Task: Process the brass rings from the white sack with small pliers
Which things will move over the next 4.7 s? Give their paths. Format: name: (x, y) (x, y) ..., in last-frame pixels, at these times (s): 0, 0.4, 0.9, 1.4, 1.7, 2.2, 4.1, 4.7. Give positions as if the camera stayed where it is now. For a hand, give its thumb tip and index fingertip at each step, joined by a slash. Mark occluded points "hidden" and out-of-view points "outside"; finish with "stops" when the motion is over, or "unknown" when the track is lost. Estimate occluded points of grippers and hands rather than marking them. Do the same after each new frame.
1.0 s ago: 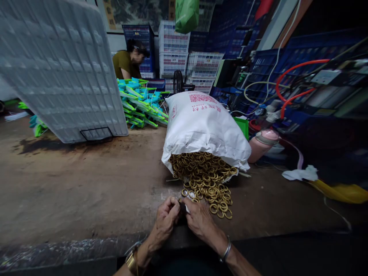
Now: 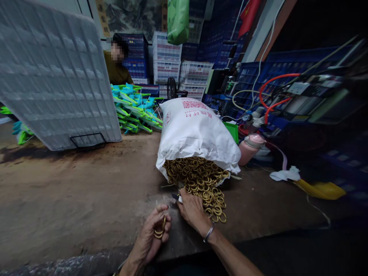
small cutting tool with white handle: (178, 198) (180, 203) (184, 213) (190, 218) (183, 225) (181, 224) (192, 207) (185, 217)
brass ring: hidden (172, 204) (174, 222) (179, 220) (178, 222) (177, 224) (184, 217) (176, 214)
left hand: (164, 212)/(166, 209) (162, 208)/(162, 213) (176, 223)/(175, 232) (178, 220)/(177, 227) (178, 220)/(176, 226) (179, 224)/(176, 232) (183, 217)/(182, 220) (176, 214)/(173, 217)
right hand: (181, 201)/(181, 197) (176, 203)/(176, 205) (174, 217)/(177, 221) (184, 217)/(183, 223) (188, 232)/(179, 226) (188, 230)/(179, 222) (183, 209)/(184, 214) (177, 214)/(175, 218)

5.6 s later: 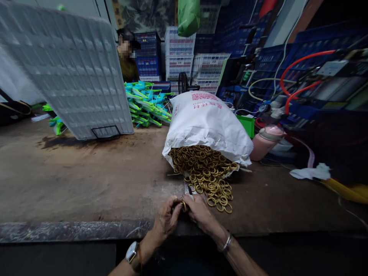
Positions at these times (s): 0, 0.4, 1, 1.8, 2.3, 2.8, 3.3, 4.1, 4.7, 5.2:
small cutting tool with white handle: (190, 192) (190, 194) (191, 192) (191, 194) (186, 205) (184, 205) (185, 199) (194, 198) (187, 192) (190, 199)
brass ring: (184, 205) (181, 202) (179, 202) (176, 201) (175, 200) (173, 201) (178, 204) (177, 243) hidden hidden
left hand: (183, 207)/(184, 204) (181, 200)/(179, 204) (178, 199)/(177, 205) (178, 200)/(175, 205) (175, 199)/(174, 202) (175, 199)/(172, 204) (176, 205)/(172, 207) (176, 236)/(176, 238) unknown
right hand: (183, 194)/(185, 203) (181, 195)/(181, 201) (183, 194)/(186, 203) (181, 196)/(180, 201) (187, 206)/(180, 204) (190, 210)/(181, 204) (189, 204)/(184, 201) (191, 198)/(187, 195) (197, 196)/(192, 190) (182, 205)/(184, 208)

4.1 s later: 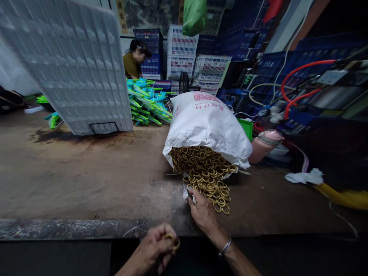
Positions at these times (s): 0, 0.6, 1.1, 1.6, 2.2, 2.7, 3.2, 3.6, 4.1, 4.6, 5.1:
small cutting tool with white handle: (193, 198) (186, 191) (189, 199) (187, 199) (189, 209) (182, 211) (195, 186) (188, 183) (183, 201) (184, 200) (186, 195)
brass ring: hidden hidden (179, 205) (176, 207) (178, 208) (177, 211) (170, 213) (166, 219) hidden hidden hidden
right hand: (190, 198)/(186, 195) (196, 196)/(191, 190) (182, 204)/(183, 208) (179, 201)/(180, 207) (185, 208)/(182, 212) (188, 216)/(180, 211) (195, 187)/(194, 182) (193, 186)/(189, 184) (175, 199)/(178, 206) (174, 200)/(178, 207) (176, 196)/(178, 202)

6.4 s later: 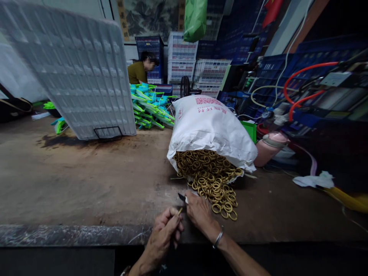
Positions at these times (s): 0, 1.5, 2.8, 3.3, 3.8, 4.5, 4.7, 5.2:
small cutting tool with white handle: (184, 199) hidden (196, 200) (193, 205) (193, 202) (192, 201) (188, 214) (186, 211)
brass ring: hidden (178, 205) (185, 209) (182, 211) (182, 211) (182, 214) (181, 214) (184, 217)
left hand: (178, 213)/(179, 221) (175, 203)/(176, 201) (184, 209)/(183, 214) (183, 209)/(178, 207) (183, 211)/(177, 211) (181, 213)/(183, 221) (179, 213)/(181, 219) (182, 219)/(185, 226)

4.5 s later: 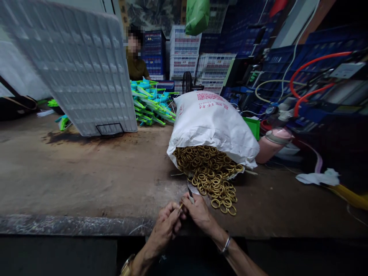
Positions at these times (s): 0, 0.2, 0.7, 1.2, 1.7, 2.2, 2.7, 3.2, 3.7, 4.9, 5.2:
small cutting tool with white handle: (191, 195) (187, 208) (185, 205) (198, 192) (198, 195) (194, 196) (193, 196) (194, 196) (186, 208) (195, 191) (193, 192)
brass ring: (181, 208) (180, 208) (183, 210) (171, 225) hidden hidden hidden hidden hidden hidden hidden
brass ring: hidden hidden hidden hidden (188, 196) (181, 203) (182, 203) (181, 203) (180, 206) (173, 209) hidden
left hand: (180, 207)/(182, 215) (178, 207)/(180, 213) (180, 212)/(183, 219) (176, 204)/(179, 205) (182, 200)/(180, 198) (180, 198)/(179, 204) (182, 201)/(183, 213) (179, 201)/(179, 211) (180, 203)/(179, 211) (178, 198)/(177, 197) (178, 193)/(177, 194)
right hand: (183, 198)/(184, 205) (187, 209)/(183, 211) (191, 211)/(185, 211) (206, 196)/(203, 193) (191, 195)/(191, 201) (183, 198)/(186, 205) (183, 198)/(186, 203) (185, 197)/(184, 204) (190, 214)/(181, 210) (187, 188)/(185, 191) (182, 191)/(182, 198)

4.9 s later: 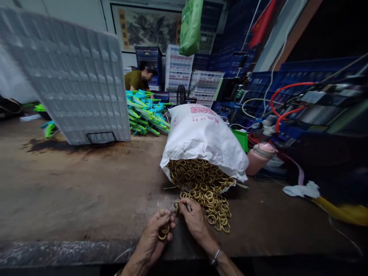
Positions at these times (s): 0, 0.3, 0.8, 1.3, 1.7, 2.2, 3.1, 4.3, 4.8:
small cutting tool with white handle: (189, 206) (186, 207) (189, 209) (183, 212) (184, 209) (178, 220) (183, 213) (182, 209) (179, 221)
brass ring: (177, 207) (172, 212) (173, 212) (171, 212) (174, 215) (172, 215) (172, 218) stops
left hand: (171, 215)/(169, 214) (171, 210)/(170, 210) (173, 211)/(174, 219) (173, 216)/(175, 219) (174, 215)/(172, 223) (173, 215)/(170, 221) (170, 214)/(167, 219) (168, 216)/(169, 223) (169, 213)/(168, 220)
right hand: (180, 203)/(178, 207) (174, 207)/(175, 214) (175, 208)/(176, 216) (174, 209)/(176, 217) (177, 208)/(176, 217) (184, 225)/(176, 222) (175, 211)/(174, 217) (171, 213)/(174, 219) (183, 228)/(174, 225)

